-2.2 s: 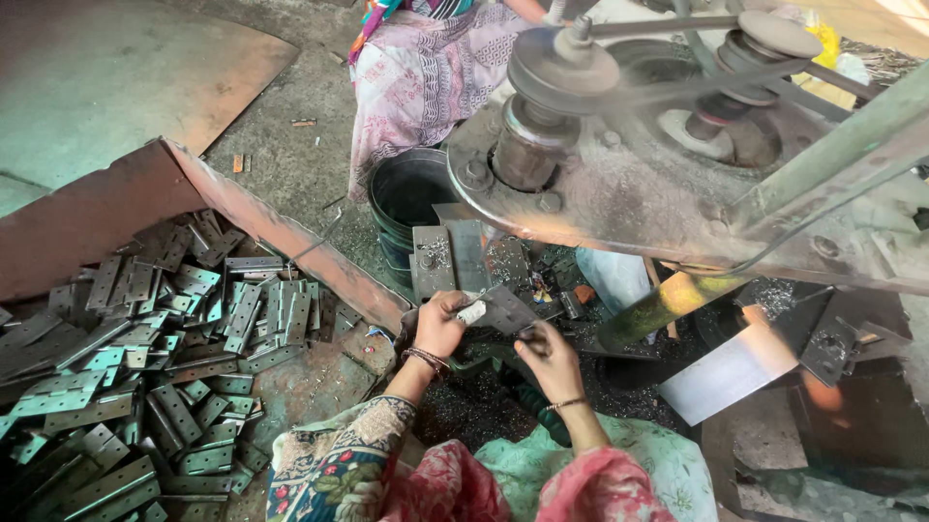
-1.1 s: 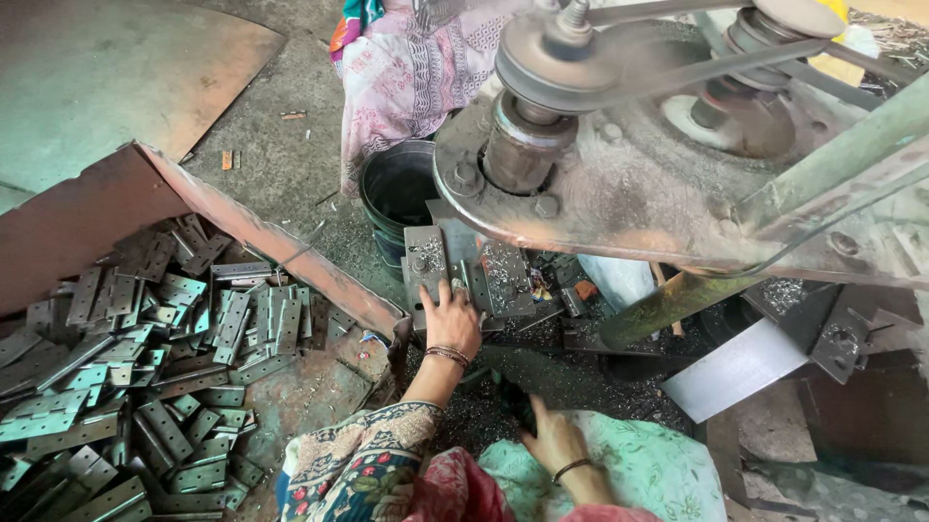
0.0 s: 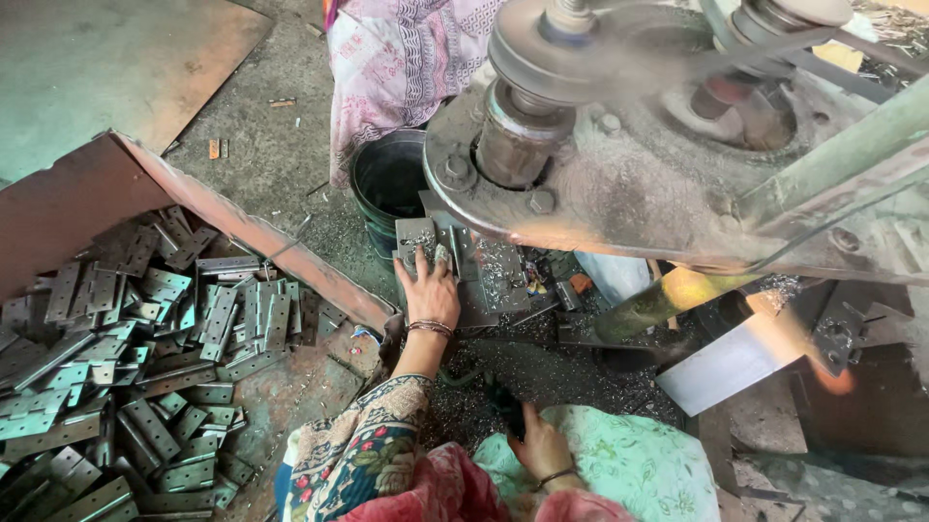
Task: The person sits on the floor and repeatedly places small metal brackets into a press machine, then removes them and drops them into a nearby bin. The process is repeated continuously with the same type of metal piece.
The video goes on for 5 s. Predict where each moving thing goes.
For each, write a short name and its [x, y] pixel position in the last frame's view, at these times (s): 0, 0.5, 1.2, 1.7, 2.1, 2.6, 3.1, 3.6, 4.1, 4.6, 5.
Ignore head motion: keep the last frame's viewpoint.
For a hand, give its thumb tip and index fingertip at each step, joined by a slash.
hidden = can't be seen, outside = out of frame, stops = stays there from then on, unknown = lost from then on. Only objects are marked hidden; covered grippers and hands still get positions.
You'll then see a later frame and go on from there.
steel hinge with holes: [454, 254] [453, 243] [329, 293] [251, 325] [265, 319] stops
steel hinge with holes: hidden hidden hidden hidden hidden [287, 335] [455, 319] [461, 314] [463, 328] [476, 328] [491, 326]
machine lever with dark green grip: [507, 407] [510, 407] [513, 391] [525, 396] [524, 392] [502, 397] [510, 412] [526, 443] stops
left hand: [449, 283]/[446, 269] [460, 287]/[451, 272] [319, 311]/[306, 291] [296, 339]/[291, 328] [277, 333]/[259, 326] [301, 339]/[280, 313] [464, 344]/[433, 300] [466, 347]/[437, 307] [472, 336]/[445, 306] [472, 349]/[461, 306] [469, 335]/[462, 307]
right hand: [511, 432]/[526, 398] [513, 429]/[527, 395] [532, 402]/[538, 357] [544, 405]/[543, 359] [543, 405]/[544, 360] [524, 404]/[528, 362] [467, 374]/[484, 326] [471, 353]/[465, 338] [478, 368]/[467, 360] [484, 367]/[478, 354] [483, 359]/[483, 356]

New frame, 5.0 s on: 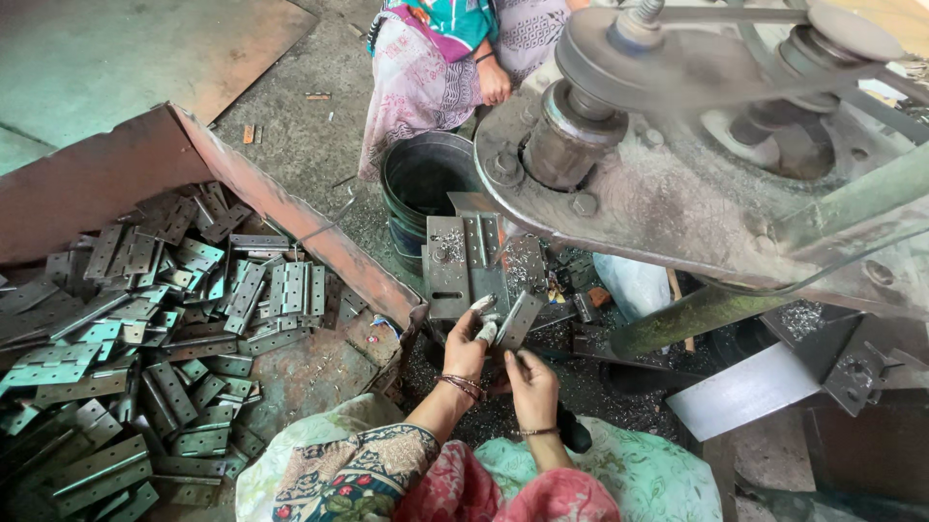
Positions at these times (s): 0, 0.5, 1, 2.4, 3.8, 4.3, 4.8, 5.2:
steel hinge with holes: [517, 322] [499, 355] [486, 356] [459, 322] [485, 286] [481, 266] [480, 255] [483, 253]
machine lever with dark green grip: [569, 428] [569, 428] [569, 428] [569, 428] [569, 428] [523, 405] [525, 409] [537, 401]
left hand: [495, 328]/[490, 301] [484, 312]/[489, 297] [493, 312]/[487, 284] [458, 309]/[444, 280] [500, 322]/[486, 305] [488, 313]/[482, 297] [482, 295]/[479, 281] [477, 282]/[476, 266]
right hand: [507, 353]/[506, 351] [496, 383]/[515, 354] [490, 394]/[482, 380] [469, 347]/[462, 341] [533, 383]/[538, 352] [520, 433]/[536, 401] [521, 427]/[539, 402] [531, 426]/[544, 395]

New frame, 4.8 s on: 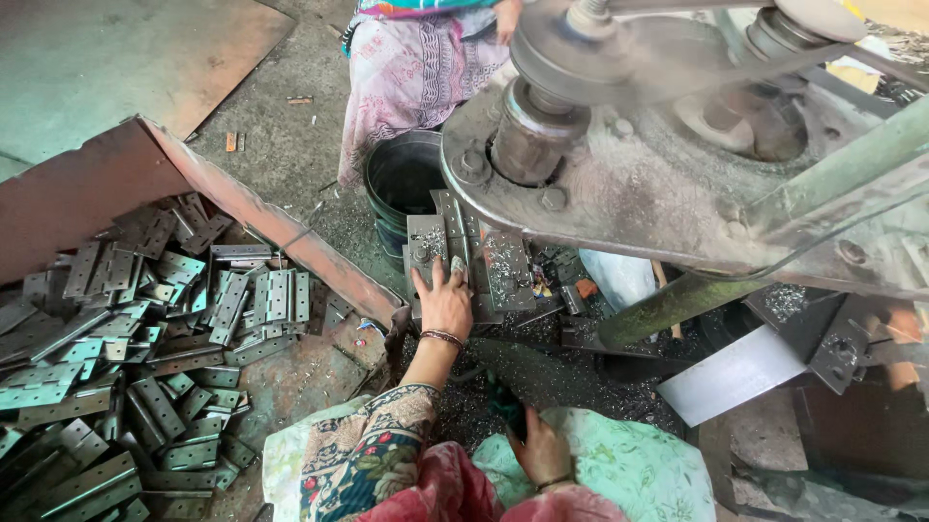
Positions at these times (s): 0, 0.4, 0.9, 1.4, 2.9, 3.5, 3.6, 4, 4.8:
steel hinge with holes: [462, 254] [464, 253] [468, 241] [464, 240] [479, 300] [469, 278] [466, 277] [464, 263] [467, 241]
machine lever with dark green grip: [507, 406] [519, 398] [522, 390] [507, 407] hidden [509, 404] [505, 406] [512, 403] [509, 397]
left hand: [464, 294]/[462, 280] [460, 281]/[458, 266] [467, 289]/[462, 279] [462, 283]/[458, 271] [447, 315]/[450, 282] [480, 310]/[468, 307] [476, 311]/[467, 302] [470, 297]/[465, 290] [470, 296]/[464, 287]
right hand: [511, 424]/[528, 398] [521, 423]/[534, 391] [524, 415]/[538, 382] [510, 424]/[526, 399] [500, 336]/[494, 309] [520, 429]/[530, 389] [512, 427]/[524, 387] [518, 433]/[531, 393] [517, 422]/[531, 391]

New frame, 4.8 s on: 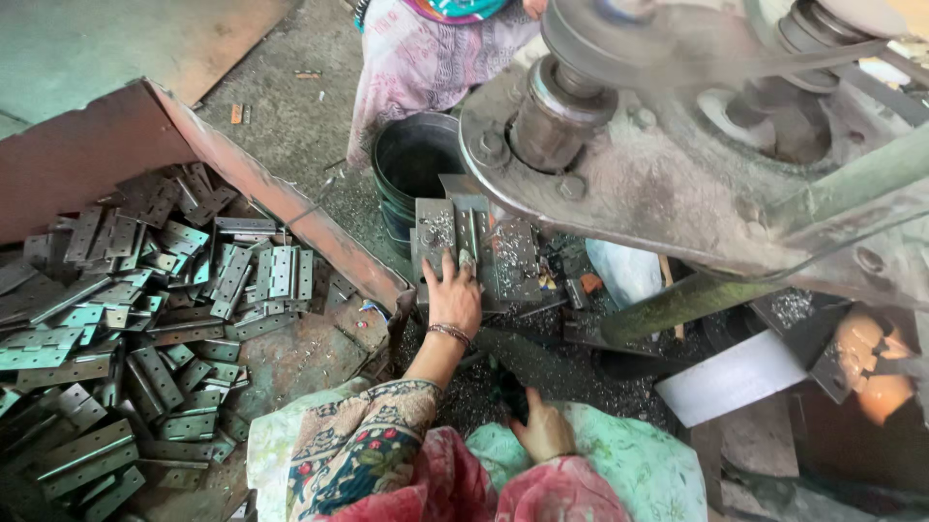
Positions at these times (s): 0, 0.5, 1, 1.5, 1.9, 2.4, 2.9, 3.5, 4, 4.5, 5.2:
steel hinge with holes: [473, 236] [476, 249] [479, 227] [442, 268] [279, 273] stops
steel hinge with holes: [90, 455] [90, 455] [90, 455] [90, 455] [90, 455] [76, 466] [85, 411] [488, 297] [479, 269] [481, 257] [478, 256]
machine lever with dark green grip: [511, 394] [507, 411] [507, 400] [521, 382] [512, 366] [529, 365] [521, 372] [513, 376] [513, 380] [501, 389] [498, 391]
left hand: [475, 291]/[469, 282] [479, 298]/[469, 284] [477, 284]/[470, 272] [437, 288]/[427, 264] [258, 391]/[253, 380] [167, 423]/[130, 412] [144, 410]/[135, 399] [470, 328]/[491, 303] [465, 310]/[459, 285] [465, 298]/[460, 287] [460, 286]/[460, 275]
right hand: [513, 420]/[528, 390] [504, 430]/[519, 405] [506, 417]/[526, 386] [519, 398]/[534, 363] [519, 384]/[531, 345] [528, 379]/[536, 338] [526, 392]/[538, 352] [510, 399]/[526, 361] [507, 397]/[525, 376] [502, 414]/[519, 386] [496, 409]/[514, 388]

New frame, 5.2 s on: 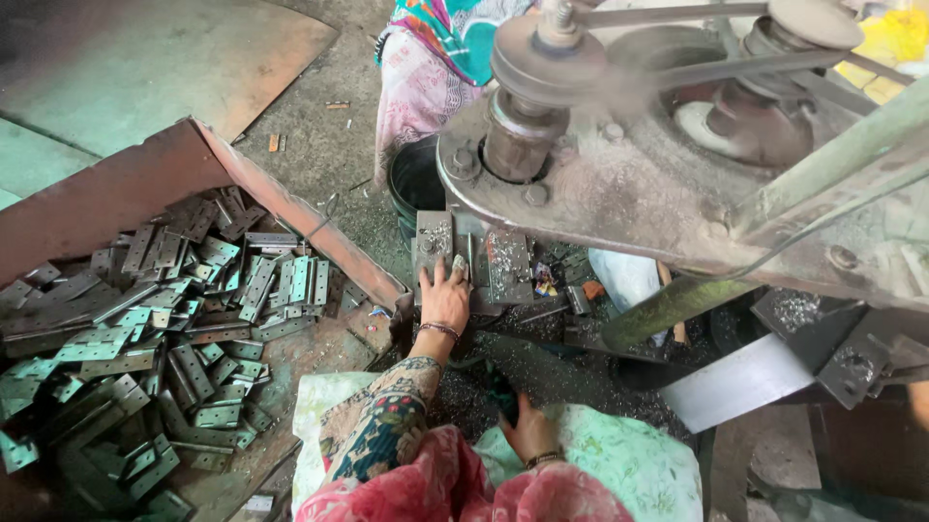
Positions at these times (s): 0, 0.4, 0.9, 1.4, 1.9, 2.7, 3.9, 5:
steel hinge with holes: [469, 260] [468, 251] [460, 240] [460, 233] [471, 297] [499, 296] [466, 263] [457, 234]
left hand: [461, 291]/[462, 280] [463, 278]/[460, 272] [458, 271]/[457, 264] [460, 261]/[458, 255] [464, 330]/[456, 318] [462, 296]/[466, 276] [462, 294]/[464, 273] [458, 258]/[460, 239]
right hand: [501, 414]/[520, 394] [508, 411]/[524, 392] [508, 411]/[524, 385] [500, 420]/[518, 392] [507, 401]/[525, 377] [520, 307]/[528, 296] [510, 415]/[525, 380] [504, 412]/[520, 385]

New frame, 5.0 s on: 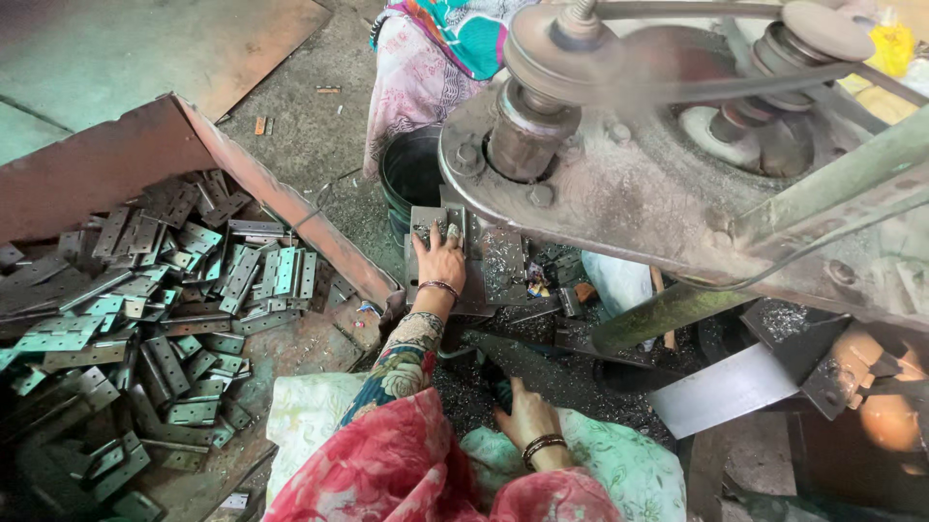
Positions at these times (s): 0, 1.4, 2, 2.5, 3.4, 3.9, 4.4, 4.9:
steel hinge with holes: [460, 232] [296, 260] hidden hidden hidden hidden hidden hidden
steel hinge with holes: hidden hidden hidden hidden [294, 357] [262, 380] [347, 285] [467, 267]
machine lever with dark green grip: [499, 389] [522, 382] [524, 374] [519, 374] [517, 375] [510, 395] [518, 377] [513, 385]
left hand: [455, 255]/[458, 235] [336, 265]/[315, 252] [336, 287]/[324, 278] [326, 354]/[315, 344] [287, 366]/[281, 333] [269, 385]/[242, 353] [335, 299]/[323, 273] [475, 324]/[480, 300]
right hand: [497, 412]/[514, 386] [513, 390]/[530, 349] [513, 379]/[528, 342] [519, 391]/[535, 358] [520, 391]/[535, 359] [506, 412]/[522, 376] [512, 396]/[530, 362] [505, 401]/[523, 368]

